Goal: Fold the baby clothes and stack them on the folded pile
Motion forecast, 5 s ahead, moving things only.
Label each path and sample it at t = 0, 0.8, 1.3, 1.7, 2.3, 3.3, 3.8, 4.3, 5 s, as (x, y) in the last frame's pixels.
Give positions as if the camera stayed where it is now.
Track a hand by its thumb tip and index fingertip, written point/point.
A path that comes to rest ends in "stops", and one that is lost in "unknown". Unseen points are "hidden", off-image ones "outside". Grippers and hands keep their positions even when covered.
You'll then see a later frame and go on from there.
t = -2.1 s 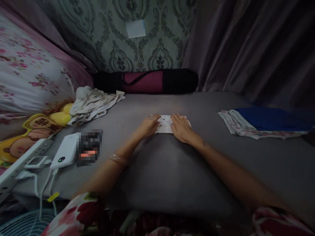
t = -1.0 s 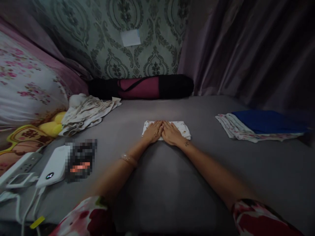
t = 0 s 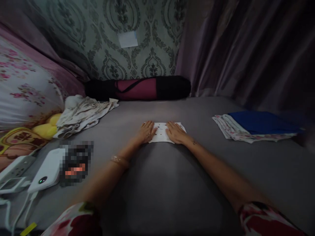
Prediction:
folded white baby garment with small dark prints: (162, 132) (162, 132) (162, 132) (162, 132) (162, 132) (161, 133) (166, 134) (183, 124) (279, 115)
left hand: (156, 128)/(154, 123) (144, 128)/(145, 122) (140, 128)/(141, 121) (137, 128)/(140, 121) (145, 128)/(150, 121) (144, 127)/(139, 128) unknown
right hand: (168, 130)/(168, 123) (159, 130)/(157, 123) (147, 127)/(149, 122) (142, 127)/(144, 122) (150, 126)/(150, 119) (183, 128)/(185, 129) (180, 136)/(180, 129) (197, 130)/(197, 120) (300, 118)/(286, 113)

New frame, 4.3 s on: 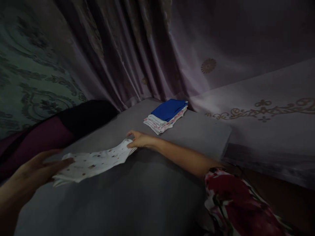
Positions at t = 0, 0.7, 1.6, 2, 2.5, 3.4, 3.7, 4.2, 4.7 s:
folded white baby garment with small dark prints: (94, 163) (164, 104) (168, 103) (164, 108) (162, 110) stops
left hand: (71, 155)/(67, 151) (153, 110)/(154, 105) (164, 114)/(160, 110) (164, 116)/(160, 112) (110, 158)/(111, 157) (95, 172)/(99, 169) (94, 171)/(99, 167) (33, 194)/(37, 190) outside
right hand: (127, 147)/(125, 137) (178, 98)/(173, 98) (180, 95)/(176, 95) (169, 98)/(171, 98) (162, 101)/(166, 100) (140, 128)/(141, 121) (103, 163)/(105, 154) (95, 176)/(97, 165) (95, 177)/(97, 165)

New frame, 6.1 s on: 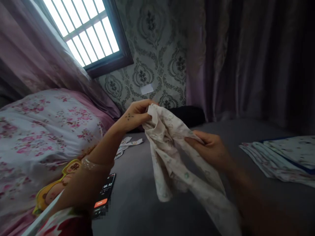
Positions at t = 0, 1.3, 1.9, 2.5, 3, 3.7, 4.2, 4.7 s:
pale long-sleeved baby shirt with pastel prints: (170, 147) (196, 167) (194, 170) (193, 169) (174, 148) (164, 145) (168, 131) (168, 129)
left hand: (158, 117)/(158, 112) (184, 168)/(184, 160) (185, 165)/(181, 160) (176, 154)/(176, 158) (148, 128)/(148, 132) (141, 120)/(143, 120) (149, 118)/(149, 121) (150, 116)/(150, 119)
right hand: (187, 137)/(184, 134) (204, 152)/(205, 152) (206, 153)/(206, 152) (205, 153)/(205, 153) (184, 133)/(187, 132) (179, 115)/(183, 115) (181, 117)/(185, 117) (181, 116)/(186, 116)

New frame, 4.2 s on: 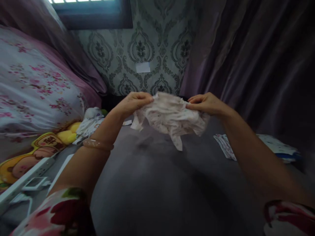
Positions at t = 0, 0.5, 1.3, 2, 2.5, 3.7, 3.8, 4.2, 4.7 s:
pale long-sleeved baby shirt with pastel prints: (169, 116) (170, 114) (174, 120) (167, 114) (168, 133) (165, 153) stops
right hand: (187, 105)/(189, 105) (188, 104)/(190, 105) (190, 105)/(192, 105) (189, 90)/(188, 93) (218, 106)/(211, 99) (176, 130)/(177, 131) (176, 130)/(176, 130) (169, 129)/(170, 129) (172, 128)/(172, 127)

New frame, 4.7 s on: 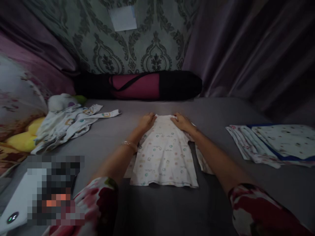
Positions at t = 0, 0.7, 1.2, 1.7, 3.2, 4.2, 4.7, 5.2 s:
pale long-sleeved baby shirt with pastel prints: (164, 149) (164, 147) (165, 147) (165, 147) (166, 148) (159, 154) (158, 152) (161, 150)
left hand: (156, 117)/(155, 117) (183, 128)/(186, 126) (189, 131)/(188, 123) (191, 137)/(189, 125) (194, 141)/(190, 124) (125, 161)/(117, 164) (109, 151)/(114, 141) (96, 136)/(104, 131)
right hand: (172, 117)/(173, 115) (201, 152)/(202, 146) (232, 139)/(224, 137) (221, 143)/(217, 145) unknown

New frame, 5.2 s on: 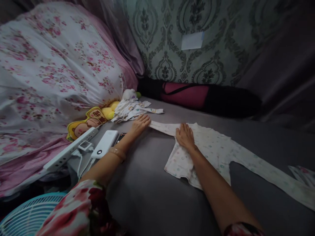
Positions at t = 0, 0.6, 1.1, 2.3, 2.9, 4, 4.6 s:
left hand: (147, 124)/(152, 123) (148, 124)/(145, 124) (145, 120)/(147, 119) (159, 127)/(158, 122) (164, 147)/(160, 148) (170, 164)/(170, 162) (192, 171)/(192, 174)
right hand: (178, 130)/(182, 124) (176, 130)/(181, 125) (176, 130)/(180, 124) (176, 130)/(179, 124) (235, 167)/(231, 170) (244, 199)/(237, 193) (248, 180)/(242, 177)

